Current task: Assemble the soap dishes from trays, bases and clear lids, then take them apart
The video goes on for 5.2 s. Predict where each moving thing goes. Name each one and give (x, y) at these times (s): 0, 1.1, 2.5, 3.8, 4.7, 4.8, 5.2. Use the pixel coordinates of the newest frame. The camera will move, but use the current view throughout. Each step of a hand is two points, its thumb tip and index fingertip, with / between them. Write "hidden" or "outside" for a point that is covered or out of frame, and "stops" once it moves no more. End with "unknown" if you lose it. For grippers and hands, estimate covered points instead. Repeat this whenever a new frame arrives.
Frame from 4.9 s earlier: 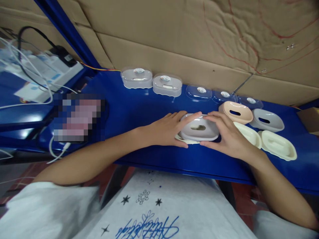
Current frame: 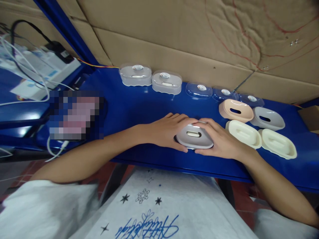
gray slotted soap tray: (194, 134) (182, 124) (148, 93) (189, 123) (189, 130) (189, 129) (187, 117)
cream soap dish base: (193, 136) (182, 126) hidden (189, 127) (188, 132) (188, 132) (186, 119)
clear lid with sticker: (199, 90) (199, 90) (199, 90) (197, 90) (202, 102) (202, 106) (194, 115)
left hand: (189, 153)/(199, 123) (174, 141)/(175, 122) (162, 101)/(147, 96) (180, 133)/(186, 121) (178, 142)/(185, 123) (178, 140)/(183, 118) (179, 130)/(186, 99)
right hand: (196, 150)/(193, 125) (199, 136)/(193, 122) (197, 138)/(192, 126) (204, 106)/(203, 91) (206, 112)/(211, 99) (206, 117)/(211, 102) (197, 127)/(201, 110)

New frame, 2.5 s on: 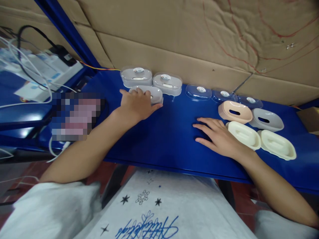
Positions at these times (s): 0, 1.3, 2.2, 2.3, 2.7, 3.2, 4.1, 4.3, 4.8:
gray slotted soap tray: (149, 95) (188, 124) (189, 131) (188, 130) (187, 118) (187, 121) (186, 121) (186, 121) (187, 124)
cream soap dish base: hidden (189, 128) (188, 133) (188, 133) (186, 120) (187, 122) (186, 122) (186, 122) (186, 126)
clear lid with sticker: (199, 92) (197, 92) (201, 103) (201, 107) (193, 116) (189, 119) (187, 118) (187, 119) (187, 122)
left hand: (162, 103)/(147, 97) (180, 134)/(186, 123) (177, 143)/(185, 125) (178, 141)/(183, 119) (179, 131)/(186, 100) (181, 134)/(187, 103) (180, 132)/(189, 102) (180, 134)/(188, 103) (176, 138)/(185, 110)
right hand: (196, 139)/(192, 127) (203, 108)/(202, 93) (206, 113)/(210, 100) (205, 118)/(210, 104) (197, 128)/(200, 112) (193, 131)/(195, 115) (192, 133)/(192, 116) (191, 134)/(192, 116) (193, 136)/(191, 119)

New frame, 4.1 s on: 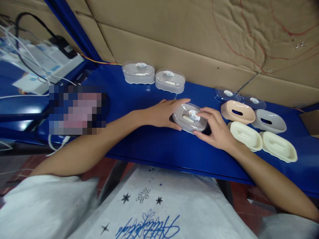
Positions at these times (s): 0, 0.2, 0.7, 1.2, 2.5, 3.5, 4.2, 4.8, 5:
gray slotted soap tray: (188, 119) (189, 120) (189, 122) (190, 122) (199, 88) stops
cream soap dish base: (188, 121) (188, 121) (188, 124) (189, 124) (199, 91) stops
clear lid with sticker: (189, 117) (189, 118) (190, 120) (191, 120) (200, 85) stops
peach slotted soap tray: (238, 112) (238, 112) (238, 112) (238, 112) (238, 112) (231, 110) (221, 112) (217, 115) (217, 116)
cream soap dish base: (246, 137) (246, 137) (246, 137) (246, 137) (246, 137) (203, 128) (200, 135) (197, 135) (197, 135)
left hand: (182, 131)/(191, 101) (182, 132)/(190, 101) (178, 136)/(187, 108) (181, 135)/(189, 105) (184, 125)/(189, 114) (186, 137)/(194, 128) (185, 142)/(189, 129) (185, 147)/(183, 131) (185, 147)/(188, 129)
right hand: (194, 132)/(195, 114) (193, 133)/(195, 115) (195, 135)/(194, 118) (196, 134)/(196, 116) (221, 98)/(220, 91) (225, 113)/(218, 109) (216, 123)/(213, 110) (218, 127)/(215, 111) (218, 128)/(216, 113)

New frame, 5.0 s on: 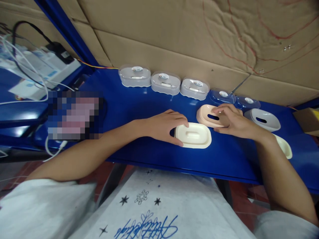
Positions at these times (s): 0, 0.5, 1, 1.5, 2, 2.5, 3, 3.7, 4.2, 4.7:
peach slotted soap tray: (213, 116) (209, 118) (205, 123) (200, 126) (196, 127) (195, 126) (195, 124) (194, 125) (195, 125) (194, 122)
cream soap dish base: (193, 135) (194, 134) (192, 133) (192, 134) (191, 133) (192, 130) (193, 127) (193, 127) (194, 127) (193, 124)
left hand: (183, 147)/(186, 130) (184, 145)/(193, 116) (186, 141)/(194, 115) (186, 138)/(195, 114) (183, 142)/(194, 118) (183, 139)/(194, 118) (185, 138)/(193, 115) (182, 138)/(192, 118) (182, 137)/(192, 119) (182, 134)/(191, 115)
right hand: (215, 128)/(213, 113) (211, 134)/(209, 115) (209, 137)/(203, 119) (202, 142)/(197, 120) (198, 142)/(192, 121) (196, 141)/(191, 122) (196, 139)/(191, 120) (196, 140)/(192, 120) (196, 141)/(191, 118) (195, 140)/(192, 117)

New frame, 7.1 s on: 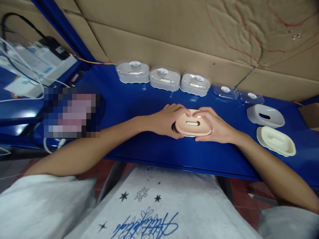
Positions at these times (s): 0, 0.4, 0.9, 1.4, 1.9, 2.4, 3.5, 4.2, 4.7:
clear lid with sticker: (225, 92) (225, 92) (225, 92) (224, 92) (218, 99) (215, 104) (214, 105) (213, 105) (206, 110)
left hand: (182, 137)/(190, 118) (183, 141)/(192, 119) (183, 138)/(190, 120) (183, 139)/(190, 120) (183, 139)/(190, 120) (183, 140)/(190, 120) (113, 120)/(94, 88) (185, 136)/(188, 110) (178, 134)/(185, 108)
right hand: (195, 142)/(192, 117) (194, 141)/(189, 118) (211, 112)/(205, 99) (213, 105)/(222, 91) (211, 108)/(214, 98) (206, 114)/(210, 100) (206, 114)/(208, 101) (206, 114)/(211, 101) (202, 124)/(205, 107)

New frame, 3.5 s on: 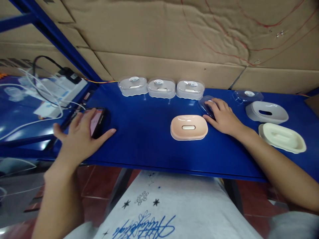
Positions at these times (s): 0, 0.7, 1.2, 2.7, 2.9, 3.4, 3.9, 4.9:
peach slotted soap tray: (189, 127) (190, 127) (188, 127) (190, 130) (190, 130) (190, 129) (189, 129) (216, 100)
cream soap dish base: (189, 129) (189, 129) (187, 129) (190, 132) (190, 132) (190, 132) (190, 132) (215, 103)
clear lid with sticker: (209, 107) (209, 107) (198, 113) (187, 127) (187, 127) (187, 126) (186, 126) (216, 97)
left hand: (116, 130)/(99, 104) (183, 139)/(184, 114) (177, 138)/(181, 113) (181, 142)/(187, 116) (181, 142)/(187, 117) (180, 143)/(187, 118) (181, 142)/(188, 117) (177, 134)/(185, 120)
right hand: (203, 116)/(205, 103) (204, 116)/(207, 103) (199, 126)/(198, 110) (194, 142)/(184, 128) (194, 142)/(184, 127) (193, 142)/(184, 126) (192, 142)/(183, 126) (220, 107)/(219, 95)

